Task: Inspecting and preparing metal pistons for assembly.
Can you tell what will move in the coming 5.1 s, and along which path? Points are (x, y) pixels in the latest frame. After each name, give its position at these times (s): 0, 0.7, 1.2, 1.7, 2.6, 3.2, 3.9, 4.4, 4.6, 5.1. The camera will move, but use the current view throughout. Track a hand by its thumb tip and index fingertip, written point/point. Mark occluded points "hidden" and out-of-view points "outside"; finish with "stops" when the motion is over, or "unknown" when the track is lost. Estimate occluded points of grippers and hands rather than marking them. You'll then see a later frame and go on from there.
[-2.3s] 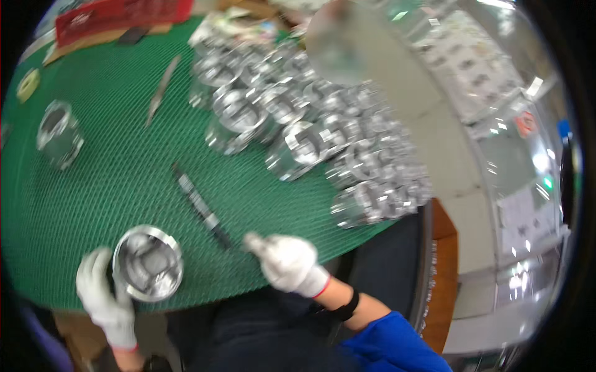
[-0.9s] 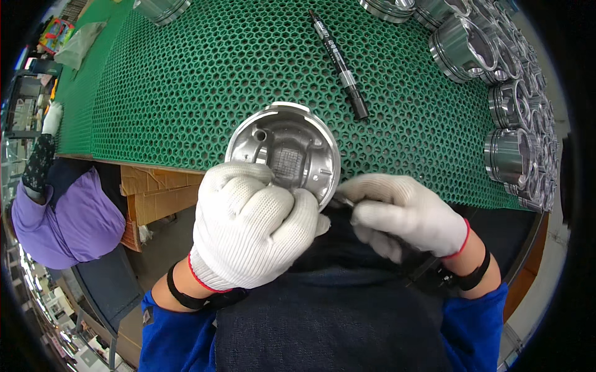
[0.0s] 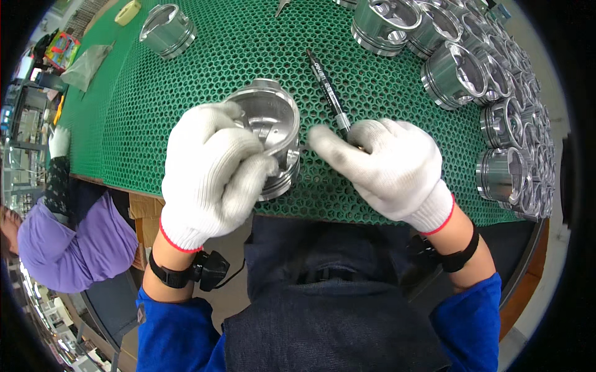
machined aluminum piston: (264, 138) (261, 159) (264, 158) (146, 44) (123, 63) stops
machined aluminum piston: (385, 25) (385, 25) (385, 25) (385, 25) (345, 19) (294, 196) (311, 192) (314, 196) (314, 177) (298, 120)
black marker pen: (330, 94) (334, 84) (432, 132) (421, 137) (419, 139) (426, 131) (459, 190) (453, 223) (439, 164) (426, 160)
small metal deburring tool: (306, 148) hidden hidden (429, 173) (430, 175) hidden hidden hidden hidden hidden
left hand: (263, 167)/(256, 151) (267, 294)/(225, 184) (259, 227)/(257, 204) (144, 72)/(137, 58) (354, 49)/(330, 38) (296, 241)/(287, 213) (295, 246)/(278, 198) (299, 248)/(282, 195) (306, 226)/(291, 189) (323, 88)/(300, 94)
right hand: (356, 151)/(321, 131) (362, 134)/(343, 111) (443, 174)/(441, 149) (433, 181)/(437, 153) (428, 185)/(435, 160) (443, 166)/(444, 143) (478, 267)/(459, 246) (473, 267)/(452, 247) (433, 214)/(431, 200) (422, 203)/(419, 185)

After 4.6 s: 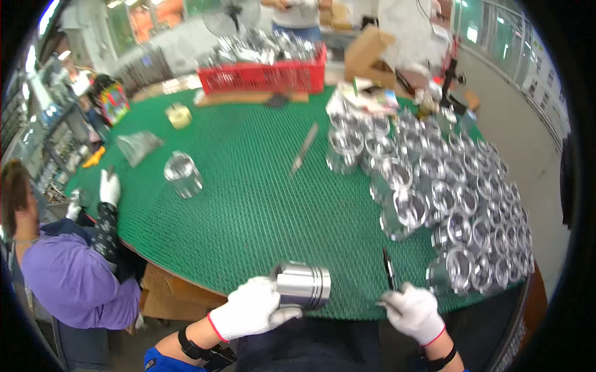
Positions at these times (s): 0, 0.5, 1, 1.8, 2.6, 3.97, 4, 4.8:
machined aluminum piston: (301, 286) (294, 252) (281, 6) hidden hidden hidden hidden hidden
machined aluminum piston: (345, 150) (345, 150) (345, 150) (345, 150) (318, 257) (268, 279) (268, 281) (276, 293)
black marker pen: (390, 274) (385, 271) (383, 268) (382, 267) (386, 260) (383, 261) (383, 263) (367, 243)
left hand: (293, 315)/(285, 293) (310, 234)/(298, 234) (291, 31)/(295, 39) (298, 287)/(307, 262) (288, 276)/(297, 267) (259, 303)/(252, 286) (263, 306)/(253, 285) (268, 317)/(275, 298)
right hand: (389, 308)/(386, 300) (382, 303)/(378, 291) (383, 301)/(377, 290) (381, 301)/(377, 288) (392, 296)/(385, 284) (392, 295)/(385, 285) (392, 295)/(386, 285) (386, 274)/(379, 257)

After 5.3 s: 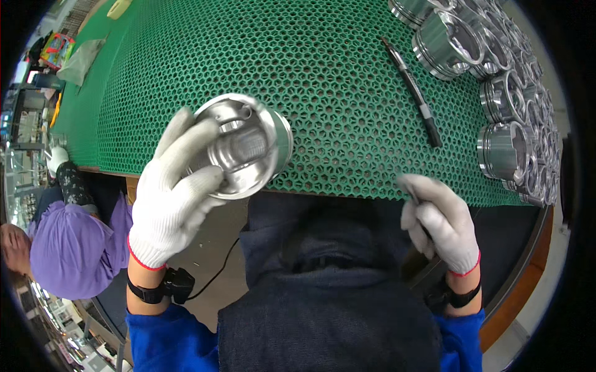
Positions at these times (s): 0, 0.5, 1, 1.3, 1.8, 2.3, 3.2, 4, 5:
machined aluminum piston: (240, 146) (301, 110) (279, 150) (272, 117) (282, 77) (246, 113) (118, 90) (108, 91) (108, 91)
machined aluminum piston: (503, 151) (503, 151) (503, 151) (503, 151) (503, 151) (503, 151) (506, 150) (335, 134) (258, 126)
small metal deburring tool: (413, 195) (388, 202) (363, 209) (345, 175) (311, 115) (352, 151) hidden hidden (437, 136)
left hand: (237, 191)/(223, 157) (276, 127)/(271, 112) (305, 218)/(297, 189) (324, 229)/(294, 181) (270, 134)/(264, 119) (268, 181)/(231, 110) (112, 104)/(102, 92) (254, 199)/(250, 181) (281, 191)/(264, 159)
right hand: (426, 209)/(405, 179) (358, 144)/(333, 111) (354, 191)/(323, 200) (433, 155)/(397, 140) (357, 128)/(327, 102) (364, 157)/(345, 145) (485, 193)/(503, 168) (381, 190)/(360, 168) (436, 143)/(436, 121)

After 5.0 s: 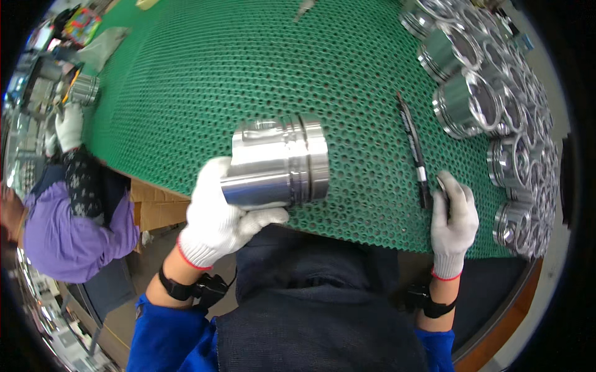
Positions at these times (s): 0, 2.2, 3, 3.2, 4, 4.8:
machined aluminum piston: (277, 162) (285, 157) (323, 189) (320, 206) (333, 158) (323, 181)
small metal deburring tool: (441, 189) hidden (350, 198) (353, 248) (370, 176) (422, 193)
left hand: (288, 225)/(277, 191) (268, 209)/(281, 169) (313, 221)/(315, 210) (324, 261)/(328, 243) (314, 183)/(312, 170) (289, 301)/(301, 219)
right hand: (439, 194)/(443, 174) (415, 173)/(411, 146) (382, 223)/(363, 193) (365, 255)/(348, 235) (403, 199)/(390, 173) (423, 204)/(406, 182)

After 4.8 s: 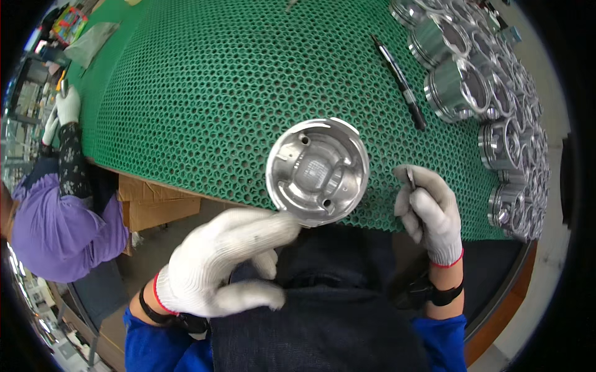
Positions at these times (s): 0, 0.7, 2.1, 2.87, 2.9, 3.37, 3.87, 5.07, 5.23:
machined aluminum piston: (317, 172) (117, 88) hidden hidden hidden hidden hidden hidden hidden
small metal deburring tool: (412, 183) (391, 182) hidden hidden hidden hidden hidden (322, 246) (324, 242)
left hand: (287, 296)/(295, 212) (129, 163)/(121, 147) (70, 145)/(72, 140) (157, 243)/(157, 235) (161, 246)/(160, 239) (197, 282)/(195, 276) (242, 286)/(240, 275) (291, 269)/(291, 250) (290, 275)/(285, 256)
right hand: (414, 194)/(395, 174) (399, 196)/(384, 173) (377, 305)/(377, 302) (375, 317)/(374, 315) (375, 317)/(374, 315) (376, 320)/(374, 318) (378, 324)/(376, 322) (308, 267)/(309, 236) (313, 265)/(309, 235)

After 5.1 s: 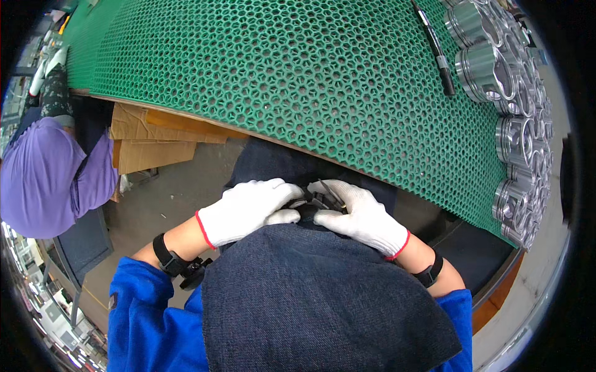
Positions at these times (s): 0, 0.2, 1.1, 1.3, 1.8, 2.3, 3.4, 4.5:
machined aluminum piston: (515, 141) (515, 141) (515, 141) (515, 141) (515, 141) (483, 145) (286, 119) (299, 131)
small metal deburring tool: (333, 195) (337, 192) (344, 201) (391, 204) (511, 207) hidden (456, 169) (453, 166)
left hand: (297, 216)/(299, 196) (295, 223)/(291, 201) (294, 212)/(294, 196) (281, 223)/(287, 202) (236, 207)/(249, 179) (232, 180)/(242, 159) (291, 181)/(297, 142) (288, 187)/(282, 147)
right hand: (316, 217)/(319, 184) (323, 214)/(319, 183) (335, 212)/(333, 192) (339, 219)/(338, 192) (490, 195)/(496, 171) (473, 185)/(479, 172) (451, 166)/(458, 148) (449, 161)/(456, 143)

